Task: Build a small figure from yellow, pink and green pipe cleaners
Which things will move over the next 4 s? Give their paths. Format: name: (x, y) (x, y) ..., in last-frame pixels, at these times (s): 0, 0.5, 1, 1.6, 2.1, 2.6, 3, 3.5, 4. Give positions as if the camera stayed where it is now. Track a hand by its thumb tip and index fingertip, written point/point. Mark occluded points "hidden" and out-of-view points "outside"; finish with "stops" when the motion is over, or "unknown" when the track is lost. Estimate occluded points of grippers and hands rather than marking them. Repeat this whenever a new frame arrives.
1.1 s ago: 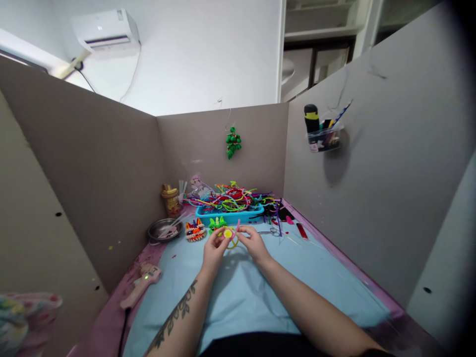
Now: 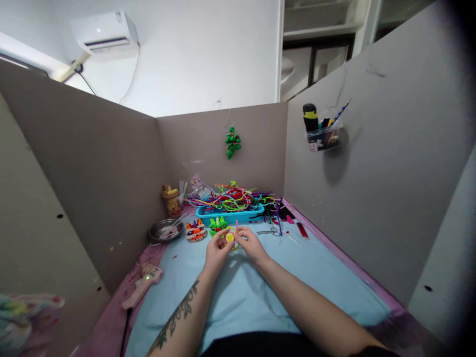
right hand: (235, 235)/(234, 240) (245, 230)/(241, 227) (243, 233)/(237, 233) (239, 236)/(237, 239) (237, 238)/(233, 240) (238, 238)/(234, 238) (239, 238)/(236, 239) (237, 239)/(237, 241) (234, 250)/(229, 231)

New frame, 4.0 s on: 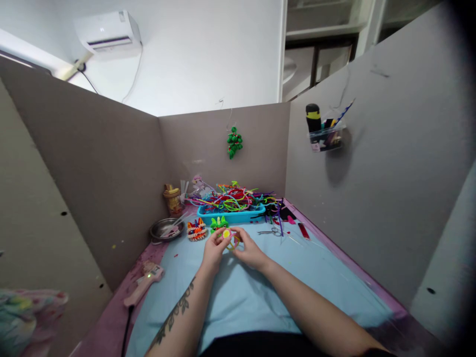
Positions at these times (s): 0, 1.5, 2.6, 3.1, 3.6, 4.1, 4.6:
right hand: (235, 249)/(231, 230) (237, 238)/(237, 237) (238, 238)/(238, 240) stops

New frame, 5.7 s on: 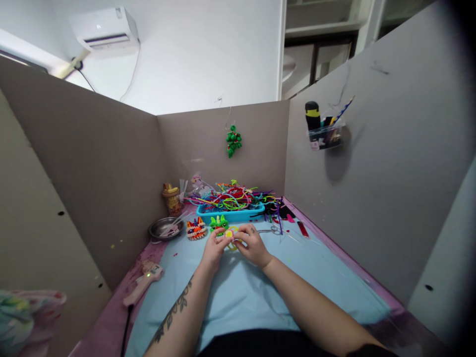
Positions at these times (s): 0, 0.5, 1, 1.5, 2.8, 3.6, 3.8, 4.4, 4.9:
right hand: (236, 241)/(232, 238) (236, 239)/(235, 240) (237, 236)/(238, 238) (237, 236)/(237, 229) (235, 235)/(236, 238) (235, 234)/(235, 240) (235, 234)/(235, 239) (235, 237)/(231, 236) (236, 239)/(234, 241)

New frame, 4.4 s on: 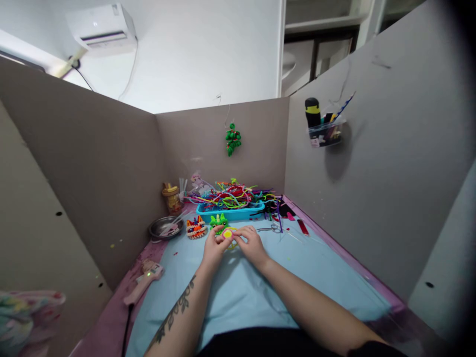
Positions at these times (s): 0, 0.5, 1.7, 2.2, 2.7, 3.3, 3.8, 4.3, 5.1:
left hand: (232, 237)/(224, 228) (234, 239)/(227, 231) (229, 234)/(221, 229) (235, 240)/(228, 232) (234, 239)/(227, 231) (235, 240)/(228, 232) (237, 244)/(232, 234) (232, 236)/(225, 226) (231, 235)/(220, 227)
right hand: (234, 235)/(231, 235) (235, 237)/(234, 240) (231, 246)/(231, 243) (236, 235)/(237, 237) (233, 236)/(236, 238) (239, 231)/(238, 227) (237, 236)/(238, 239) (239, 227)/(237, 232) (233, 235)/(231, 237)

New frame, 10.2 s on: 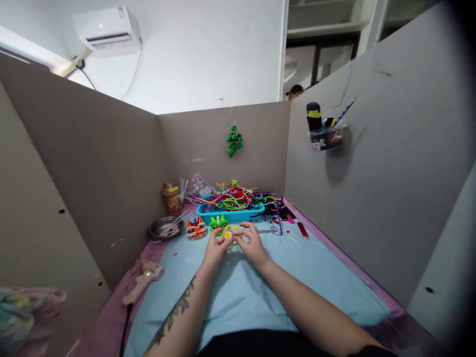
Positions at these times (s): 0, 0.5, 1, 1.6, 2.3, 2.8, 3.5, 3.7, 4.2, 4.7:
left hand: (232, 236)/(225, 230) (233, 238)/(224, 228) (233, 239)/(225, 229) (234, 241)/(226, 230) (234, 238)/(226, 229) (234, 240)/(227, 228) (231, 236)/(223, 226) (227, 233)/(219, 227) (222, 231)/(215, 224) (231, 237)/(219, 225)

